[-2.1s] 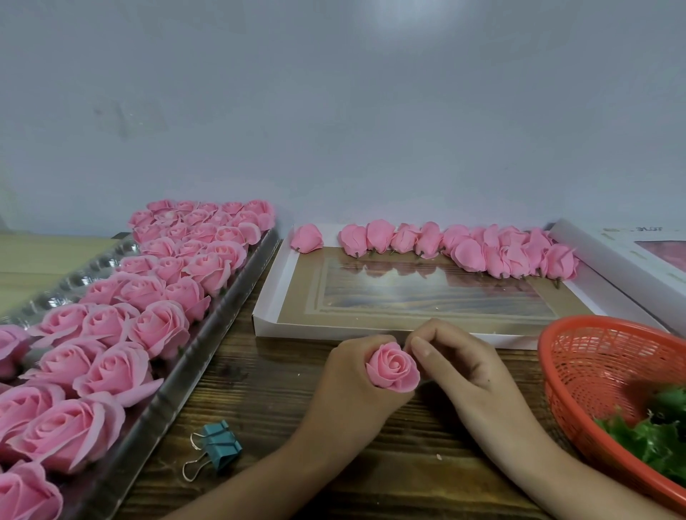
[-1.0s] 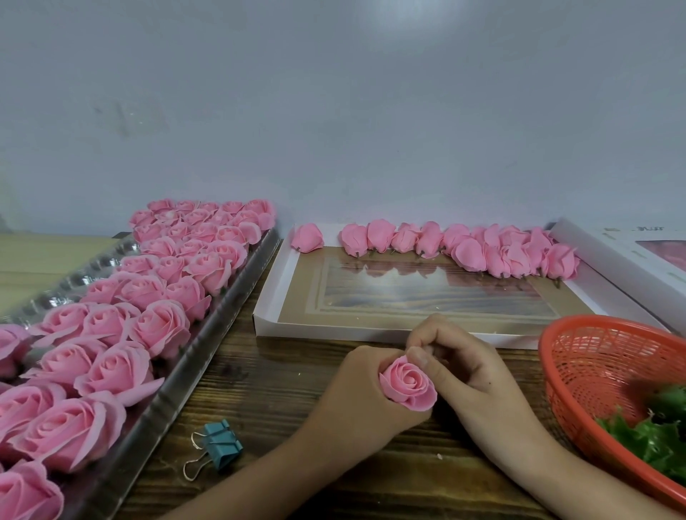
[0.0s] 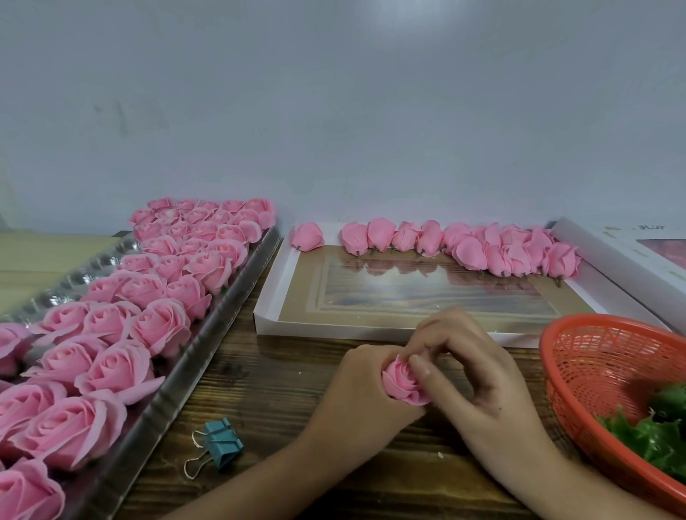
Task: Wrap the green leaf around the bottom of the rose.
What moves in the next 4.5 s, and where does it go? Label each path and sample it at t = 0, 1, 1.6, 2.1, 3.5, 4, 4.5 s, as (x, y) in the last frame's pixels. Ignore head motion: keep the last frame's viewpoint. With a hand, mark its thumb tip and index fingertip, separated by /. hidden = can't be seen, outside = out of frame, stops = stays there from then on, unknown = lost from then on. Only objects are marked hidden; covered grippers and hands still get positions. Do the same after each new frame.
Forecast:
pink artificial rose: (405, 381) (408, 376) (407, 376) (407, 377) (385, 355) stops
left hand: (446, 389)/(433, 397) (426, 381)/(431, 390) (422, 378)/(423, 392) (408, 384)/(423, 381) (416, 363)/(411, 362) (420, 364)/(409, 366) (412, 366)/(405, 366)
right hand: (410, 352)/(407, 361) (402, 369)/(394, 371) (394, 376)/(391, 378) (381, 387)/(393, 377) (402, 361)/(402, 334) (409, 350)/(406, 373) (407, 365)/(411, 386)

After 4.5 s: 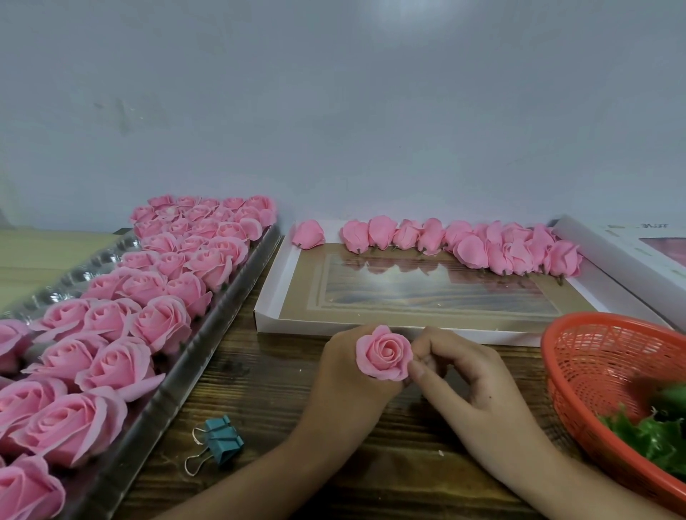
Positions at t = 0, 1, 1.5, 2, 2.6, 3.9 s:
pink artificial rose: (384, 354) (388, 358) (392, 362) (393, 362) (392, 361) (417, 390)
left hand: (413, 364)/(406, 364) (426, 368)/(411, 374) (427, 362)/(415, 374) (422, 368)/(412, 378) (426, 366)/(418, 371) (451, 406)/(443, 410)
right hand: (408, 363)/(412, 384) (409, 351)/(398, 356) (415, 343)/(396, 352) (420, 336)/(417, 341) (411, 338)/(402, 341) (403, 351)/(416, 369)

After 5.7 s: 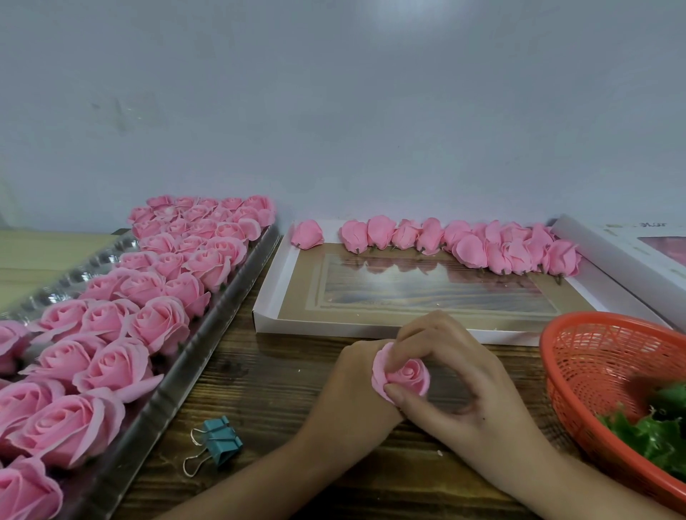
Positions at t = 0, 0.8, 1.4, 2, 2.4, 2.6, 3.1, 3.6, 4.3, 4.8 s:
pink artificial rose: (401, 374) (391, 362) (389, 362) (391, 362) (392, 363) (393, 364) (392, 363) (396, 367) (404, 372) (403, 373)
left hand: (410, 375)/(418, 377) (426, 371)/(415, 381) (423, 367)/(410, 376) (429, 369)/(420, 383) (430, 369)/(416, 380) (425, 370)/(416, 378) (427, 368)/(418, 377) (430, 374)/(416, 382) (438, 385)/(433, 382) (432, 389)/(427, 391)
right hand: (384, 381)/(389, 371) (419, 337)/(414, 350) (411, 344)/(412, 366) (416, 339)/(418, 362) (412, 337)/(410, 364) (408, 337)/(412, 361) (419, 335)/(407, 348) (418, 337)/(401, 354) stops

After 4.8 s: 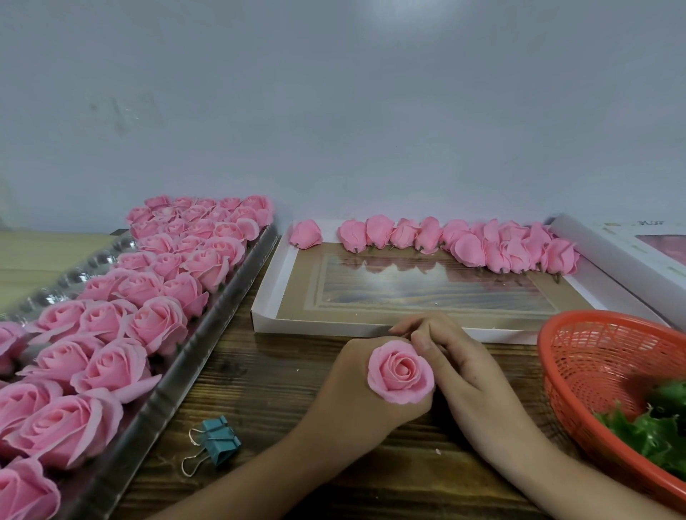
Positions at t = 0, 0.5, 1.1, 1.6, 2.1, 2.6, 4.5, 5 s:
pink artificial rose: (401, 372) (386, 358) (390, 361) (379, 349) (383, 351) (380, 348) (384, 352) (390, 361)
left hand: (429, 388)/(424, 390) (415, 368)/(410, 373) (424, 369)/(419, 373) (406, 361)/(403, 370) (423, 370)/(414, 362) (415, 363)/(400, 368) (389, 373)/(406, 359) (389, 377)/(410, 365)
right hand: (413, 332)/(397, 356) (409, 347)/(406, 366) (404, 338)/(406, 368) (415, 338)/(419, 342) (398, 342)/(405, 334) (406, 348)/(411, 342) (379, 370)/(391, 364) (393, 361)/(396, 376)

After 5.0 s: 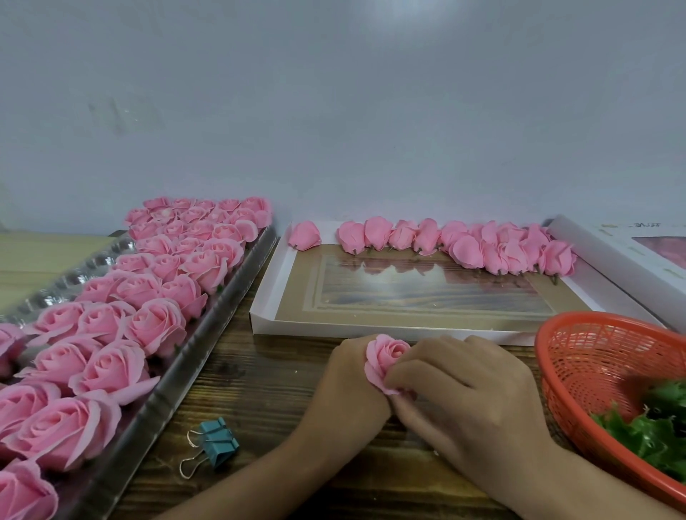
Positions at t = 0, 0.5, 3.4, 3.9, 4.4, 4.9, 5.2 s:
pink artificial rose: (388, 362) (384, 358) (395, 379) stops
right hand: (392, 363)/(394, 378) (374, 387)/(364, 380) (395, 374)/(370, 373) (385, 377)/(372, 383) (414, 355)/(386, 349) (428, 337)/(388, 343) (434, 327)/(408, 332)

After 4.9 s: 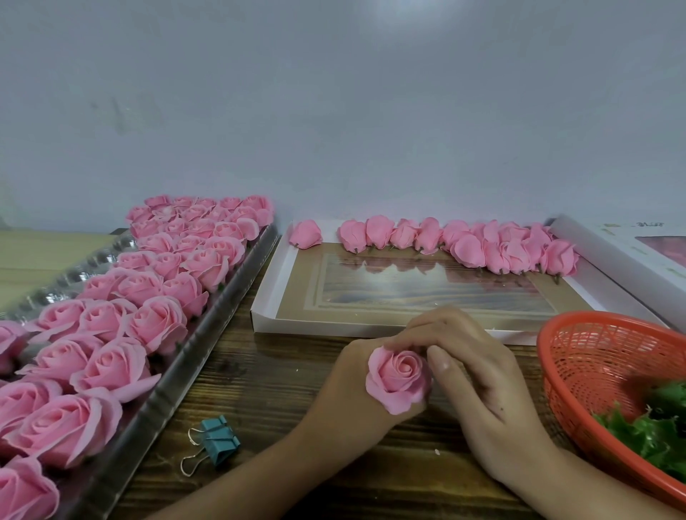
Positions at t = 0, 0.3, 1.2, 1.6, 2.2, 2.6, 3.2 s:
pink artificial rose: (398, 377) (396, 374) (397, 376) (389, 366) (395, 371) stops
left hand: (438, 394)/(432, 386) (429, 386)/(427, 390) (436, 393)/(431, 396) (425, 377)/(425, 370) (413, 367)/(421, 382) (401, 366)/(405, 385) (390, 382)/(412, 363)
right hand: (429, 335)/(389, 341) (436, 326)/(410, 330) (412, 336)/(423, 360) (410, 350)/(409, 354) (386, 375)/(382, 353) (390, 370)/(375, 355) (384, 374)/(379, 371)

